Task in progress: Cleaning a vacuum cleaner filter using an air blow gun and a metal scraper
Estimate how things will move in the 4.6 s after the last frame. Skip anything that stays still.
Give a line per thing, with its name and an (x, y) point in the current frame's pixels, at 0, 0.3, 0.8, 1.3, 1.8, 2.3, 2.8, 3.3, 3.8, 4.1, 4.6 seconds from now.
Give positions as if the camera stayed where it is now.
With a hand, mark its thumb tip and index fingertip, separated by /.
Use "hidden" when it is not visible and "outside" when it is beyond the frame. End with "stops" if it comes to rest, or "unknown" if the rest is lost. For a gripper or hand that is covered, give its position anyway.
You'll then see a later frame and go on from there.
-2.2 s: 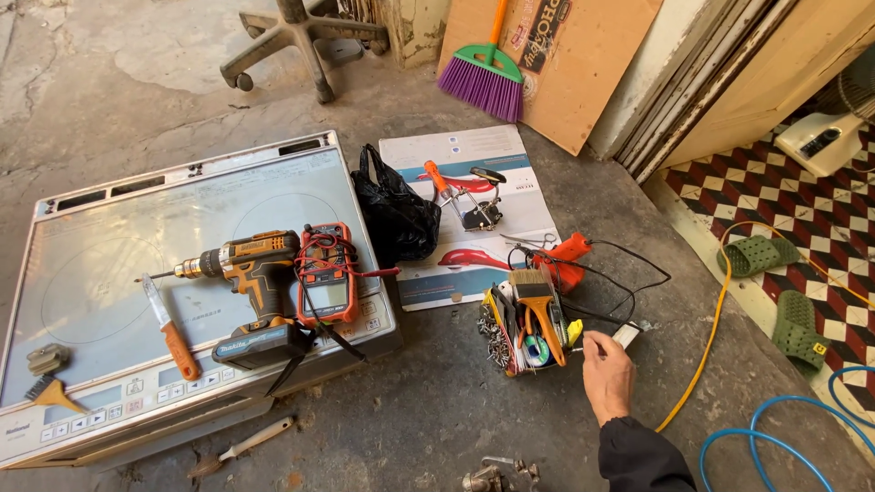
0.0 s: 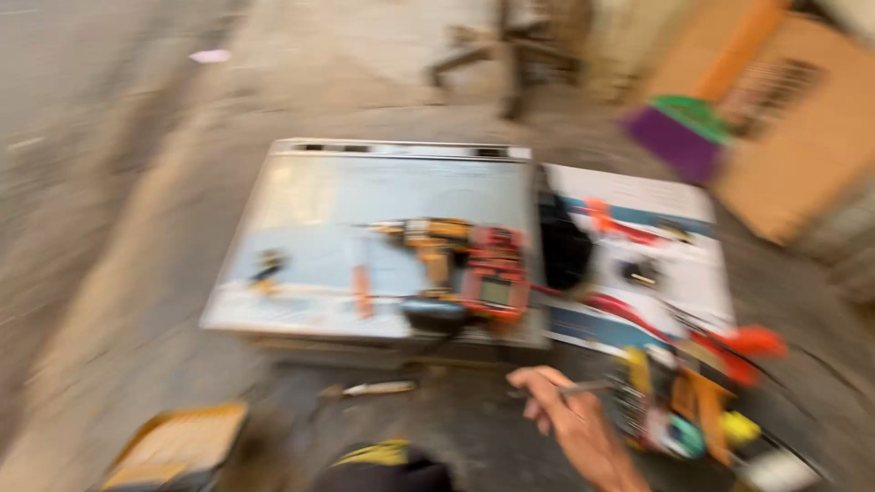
thin pointed metal scraper: (563, 390) (433, 359) (137, 450) outside outside outside outside outside outside outside outside
right hand: (538, 374)/(513, 386) (399, 366)/(398, 395) (116, 491)/outside outside outside outside outside outside outside outside outside

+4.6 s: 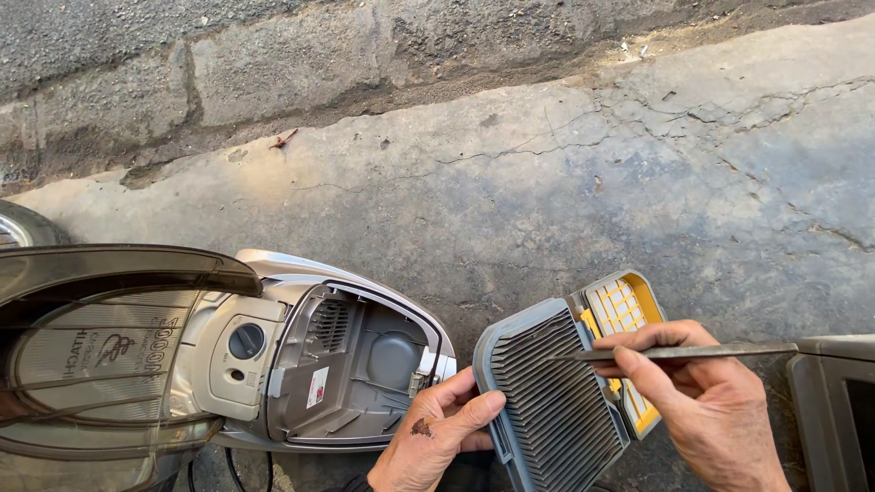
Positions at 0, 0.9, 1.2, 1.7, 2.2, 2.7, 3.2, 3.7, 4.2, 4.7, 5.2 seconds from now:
grey pleated vacuum filter with yellow hinged cover: (566, 385) (566, 386) (568, 386) (568, 384) (566, 386) (567, 386) (569, 388) (575, 382) (580, 361) (577, 355) (563, 353)
thin pointed metal scraper: (670, 353) (650, 346) (648, 360) (659, 343) (644, 352) (675, 336) (659, 341) (654, 349) (654, 299) (714, 297) (705, 320)
left hand: (498, 395)/(518, 374) (504, 401)/(522, 375) (507, 400)/(526, 379) (507, 401)/(528, 377) (508, 401)/(529, 376) (506, 402)/(527, 378) (509, 404)/(528, 377) (519, 392)/(534, 364) (539, 356)/(551, 321) (521, 354)/(531, 326) (496, 359)/(501, 329)
right hand: (621, 355)/(617, 347) (602, 357)/(597, 343) (598, 368)/(587, 357) (615, 348)/(611, 339) (598, 359)/(590, 350) (635, 338)/(632, 329) (615, 346)/(614, 340) (611, 347)/(610, 334) (613, 304)/(609, 316) (664, 297)/(673, 289) (667, 313)/(665, 307)

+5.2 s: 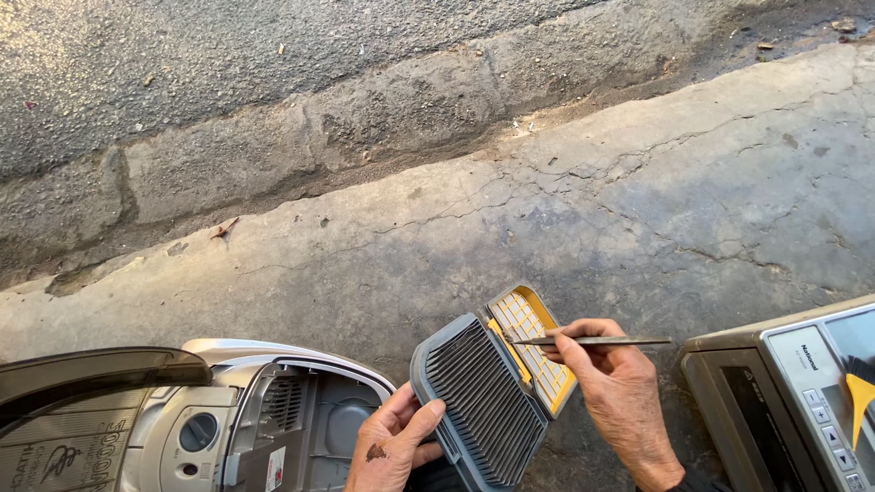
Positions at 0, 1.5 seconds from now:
thin pointed metal scraper: (591, 340) (590, 320)
right hand: (564, 340)/(562, 335) (559, 321)/(561, 317)

